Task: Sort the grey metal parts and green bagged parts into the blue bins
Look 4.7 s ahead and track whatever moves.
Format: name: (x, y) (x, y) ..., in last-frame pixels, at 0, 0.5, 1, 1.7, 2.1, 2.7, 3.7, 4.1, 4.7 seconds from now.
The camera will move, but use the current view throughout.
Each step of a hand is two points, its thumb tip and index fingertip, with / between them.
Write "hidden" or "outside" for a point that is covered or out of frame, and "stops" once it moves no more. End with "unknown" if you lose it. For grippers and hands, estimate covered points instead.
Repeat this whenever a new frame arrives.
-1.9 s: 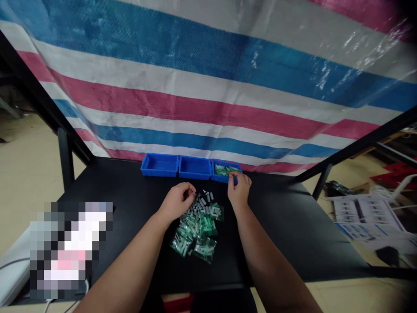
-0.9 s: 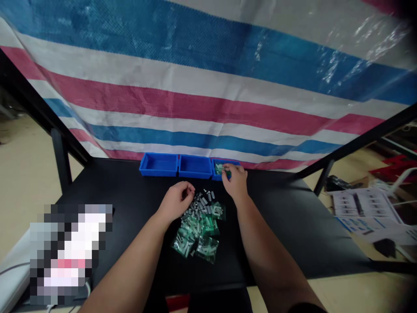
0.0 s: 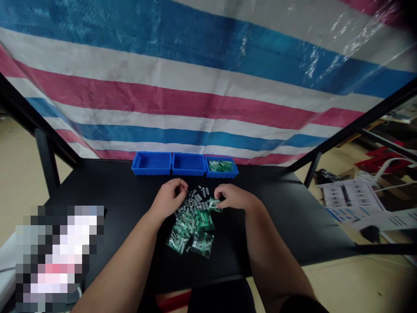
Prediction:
green bag of parts: (214, 204) (221, 165) (217, 164) hidden hidden hidden hidden hidden hidden
green bag of parts: (205, 222) (205, 222) (205, 222) (204, 218) (206, 213) (231, 166) (227, 167) stops
right hand: (217, 206)/(217, 201) (222, 169)/(226, 164) (217, 170)/(217, 165) (207, 227)/(207, 211) (207, 220)/(206, 209) (237, 167)/(232, 163) (238, 168)/(231, 166) (235, 165)/(232, 162) (230, 167)/(227, 164)

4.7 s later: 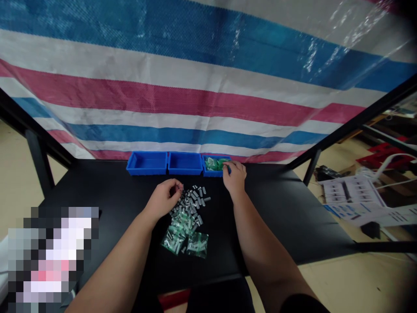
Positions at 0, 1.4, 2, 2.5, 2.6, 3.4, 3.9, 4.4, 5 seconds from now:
green bag of parts: (182, 223) (184, 221) (223, 164) (213, 163) (213, 164) hidden hidden hidden hidden
green bag of parts: (173, 241) (173, 241) (173, 241) (173, 241) (173, 241) (167, 244) (175, 217) (225, 165) (221, 164)
right hand: (226, 167)/(224, 164) (187, 229)/(183, 220) (226, 167)/(226, 162) (214, 169)/(210, 163) (213, 169)/(210, 163) (173, 247)/(167, 239) (181, 213)/(179, 214) (232, 167)/(233, 162) (224, 167)/(222, 164)

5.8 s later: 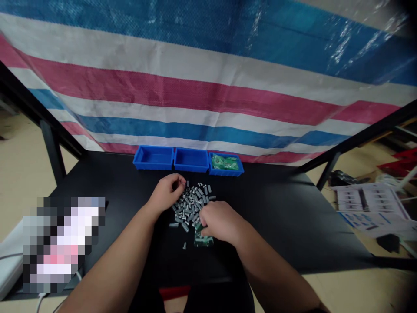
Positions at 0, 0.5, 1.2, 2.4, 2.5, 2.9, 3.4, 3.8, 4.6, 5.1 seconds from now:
green bag of parts: (203, 236) (201, 234) (242, 164) hidden hidden hidden hidden hidden hidden hidden
grey metal sleeve: hidden hidden hidden hidden hidden (207, 185) (214, 181) (160, 157) hidden hidden
grey metal sleeve: hidden hidden hidden hidden hidden hidden hidden hidden (156, 199) (158, 159)
left hand: (184, 184)/(185, 184) (183, 183)/(184, 183) (184, 184)/(185, 184) (177, 174)/(179, 163) (177, 175)/(178, 164) (164, 198)/(167, 192) (165, 201)/(171, 194) (163, 203)/(170, 194) (158, 200)/(160, 198) (163, 161)/(164, 156)
right hand: (204, 234)/(207, 227) (204, 240)/(206, 231) (237, 163)/(244, 157) (209, 188)/(204, 180) (211, 190)/(204, 181) (208, 187)/(208, 184) (213, 182)/(211, 181) (165, 165)/(165, 160) (217, 199)/(217, 196) (219, 203)/(216, 200)

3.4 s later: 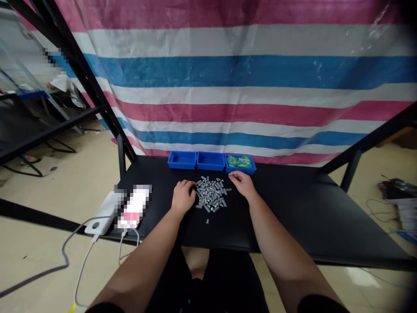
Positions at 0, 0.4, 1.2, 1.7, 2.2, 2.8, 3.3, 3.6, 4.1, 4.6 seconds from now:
pile of grey metal parts: (211, 194) (211, 194) (211, 194) (211, 194) (211, 194) (211, 194) (211, 194) (209, 191) (205, 185) (208, 181)
grey metal sleeve: (230, 177) (188, 158) hidden hidden hidden hidden hidden hidden hidden hidden
grey metal sleeve: hidden hidden (186, 187) (187, 158) hidden hidden hidden hidden hidden hidden
grey metal sleeve: hidden hidden (232, 188) (228, 192) (223, 190) (227, 190) (183, 159) stops
left hand: (192, 190)/(196, 185) (191, 191)/(196, 185) (188, 188)/(189, 187) (191, 160)/(192, 157) (210, 174)/(209, 175) (195, 176)/(197, 175) (188, 175)/(190, 173) (200, 179)/(200, 174) (200, 180)/(201, 174) (205, 185)/(203, 174)
right hand: (229, 177)/(228, 177) (192, 163)/(192, 160) (233, 191)/(233, 188) (234, 193)/(232, 191) (225, 190)/(228, 187) (230, 191)/(226, 189) (210, 178)/(208, 173) (200, 234)/(203, 203) (199, 196)/(208, 176) (205, 191)/(210, 175)

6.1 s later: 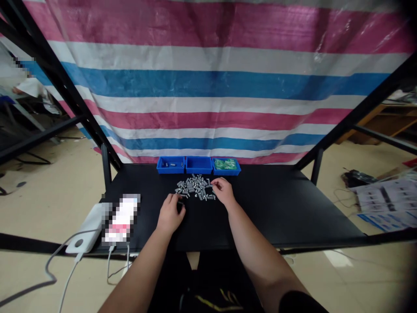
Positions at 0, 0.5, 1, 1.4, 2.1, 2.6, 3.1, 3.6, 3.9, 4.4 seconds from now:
grey metal sleeve: (212, 184) (195, 172) hidden hidden hidden hidden hidden hidden hidden hidden
grey metal sleeve: (180, 203) (179, 203) (174, 182) (171, 165) hidden hidden hidden hidden hidden hidden
small silver screw: hidden hidden hidden hidden (216, 205) (211, 195) (196, 162) hidden hidden hidden
small silver screw: hidden hidden hidden hidden hidden hidden (207, 194) (204, 170) (204, 164) hidden
left hand: (182, 204)/(183, 198) (180, 204)/(182, 202) (177, 180)/(176, 180) (174, 168)/(174, 164) (177, 171)/(178, 168) (178, 171)/(180, 170) (180, 189)/(184, 185) (182, 191)/(185, 186) (180, 191)/(184, 186) (180, 187)/(182, 184)
right hand: (213, 186)/(210, 185) (194, 174)/(194, 174) (214, 194)/(213, 189) (216, 194)/(212, 192) (210, 194)/(210, 187) (212, 198)/(211, 197) (210, 195)/(210, 192) (204, 170)/(206, 169) (205, 165)/(208, 161) (208, 180)/(205, 178)

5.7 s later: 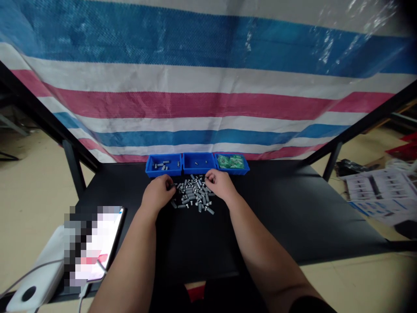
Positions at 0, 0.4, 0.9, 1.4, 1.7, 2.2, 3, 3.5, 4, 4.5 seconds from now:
small silver screw: hidden (204, 181) (207, 169) hidden hidden hidden hidden hidden hidden hidden
small silver screw: hidden hidden (181, 188) (194, 185) (208, 168) hidden hidden hidden hidden hidden
small silver screw: hidden hidden hidden hidden hidden hidden hidden hidden (179, 183) (188, 187)
left hand: (173, 187)/(172, 185) (179, 196)/(180, 193) (182, 189)/(182, 190) (194, 187)/(193, 184) (180, 188)/(182, 185) (176, 192)/(180, 190) (179, 193)/(183, 190) (178, 193)/(180, 191) (180, 185)/(178, 185) (188, 190)/(189, 188)
right hand: (207, 178)/(205, 176) (205, 182)/(203, 181) (207, 170)/(208, 168) (194, 188)/(195, 186) (207, 170)/(208, 171) (205, 184)/(202, 184) (204, 181)/(200, 180) (205, 179)/(200, 176) (205, 182)/(203, 182) (192, 190)/(189, 188)

